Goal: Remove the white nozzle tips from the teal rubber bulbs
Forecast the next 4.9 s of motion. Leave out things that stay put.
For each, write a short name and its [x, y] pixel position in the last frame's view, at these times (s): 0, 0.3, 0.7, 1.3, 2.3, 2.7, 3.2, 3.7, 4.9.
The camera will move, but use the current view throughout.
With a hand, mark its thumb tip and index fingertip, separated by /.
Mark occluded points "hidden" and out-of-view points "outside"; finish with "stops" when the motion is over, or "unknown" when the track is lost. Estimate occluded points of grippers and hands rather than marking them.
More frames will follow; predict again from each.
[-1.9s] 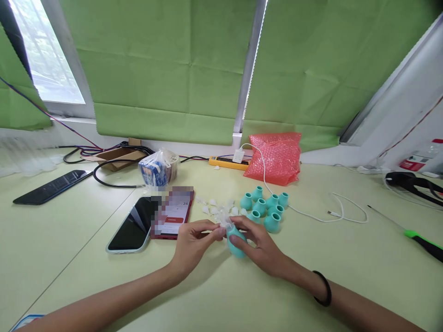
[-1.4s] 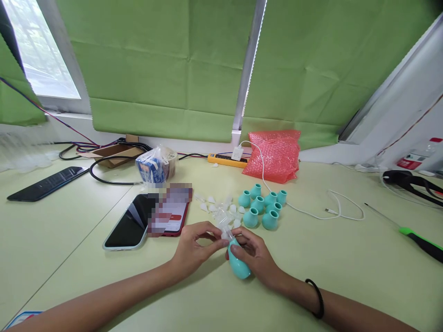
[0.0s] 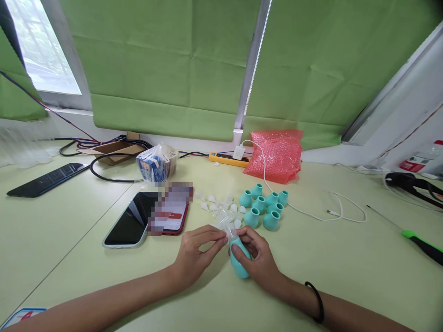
teal rubber bulb: [239, 259] [240, 261] [241, 262] [244, 263] [237, 273] [240, 288] [238, 246] [233, 185] [233, 188]
left hand: [226, 241]/[231, 241] [224, 244]/[230, 244] [222, 243]/[225, 244] [220, 225]/[218, 230] [236, 257]/[213, 274] [221, 222]/[210, 243] [217, 230]/[223, 221] [225, 252]/[235, 226] [226, 244]/[234, 215]
right hand: [231, 245]/[234, 242] [231, 248]/[234, 243] [231, 248]/[234, 243] [236, 247]/[235, 240] [225, 281]/[226, 278] [231, 298]/[230, 292] [230, 250]/[226, 243] [229, 185]/[228, 181] [226, 240]/[221, 212]

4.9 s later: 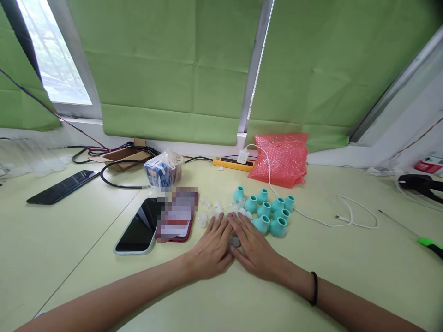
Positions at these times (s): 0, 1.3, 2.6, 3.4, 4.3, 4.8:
left hand: [232, 251]/[241, 222] [230, 238]/[235, 224] [226, 233]/[227, 235] [233, 254]/[235, 255] [235, 251]/[233, 257] [236, 250]/[235, 256]
right hand: [232, 246]/[227, 219] [238, 239]/[228, 223] [235, 230]/[233, 230] [243, 249]/[239, 251] [242, 252]/[237, 251] [243, 252]/[235, 250]

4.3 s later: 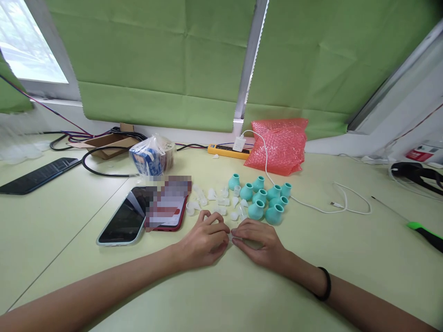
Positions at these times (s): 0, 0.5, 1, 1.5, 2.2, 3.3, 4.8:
left hand: [228, 240]/[226, 246] [229, 239]/[228, 246] [228, 240]/[235, 238] [229, 240]/[235, 240] [229, 240]/[236, 240] [229, 240]/[236, 242] [236, 255]/[235, 249]
right hand: [236, 241]/[230, 240] [236, 241]/[229, 239] [237, 239]/[230, 236] [237, 240]/[230, 237] [238, 239]/[232, 239] [237, 238]/[232, 237] [240, 251]/[236, 253]

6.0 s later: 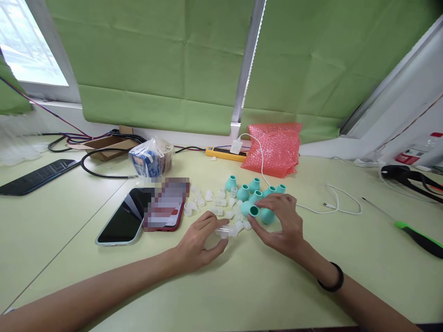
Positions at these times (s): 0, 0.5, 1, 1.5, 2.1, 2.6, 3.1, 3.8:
teal rubber bulb: [249, 209] [243, 243] [250, 247] [247, 249] [246, 254] [252, 239] [254, 243] [251, 249]
clear plastic connector: [227, 231] [220, 242] [229, 248] [228, 253] [228, 260] [235, 238] [232, 239] [230, 245]
white nozzle tip: hidden hidden [205, 221] [205, 221] [205, 221] [204, 223] [218, 235] [218, 242]
left hand: [226, 239]/[231, 225] [224, 246]/[216, 250] [233, 255]/[221, 258] [235, 262]/[226, 261] [237, 270]/[231, 264] [209, 223]/[205, 217] [219, 243]/[221, 232] [223, 249]/[226, 248]
right hand: [252, 216]/[256, 208] [238, 248]/[242, 236] [243, 250]/[238, 245] [237, 269]/[232, 247] [237, 278]/[232, 256] [239, 248]/[240, 235] [239, 244]/[240, 234] [236, 253]/[236, 238]

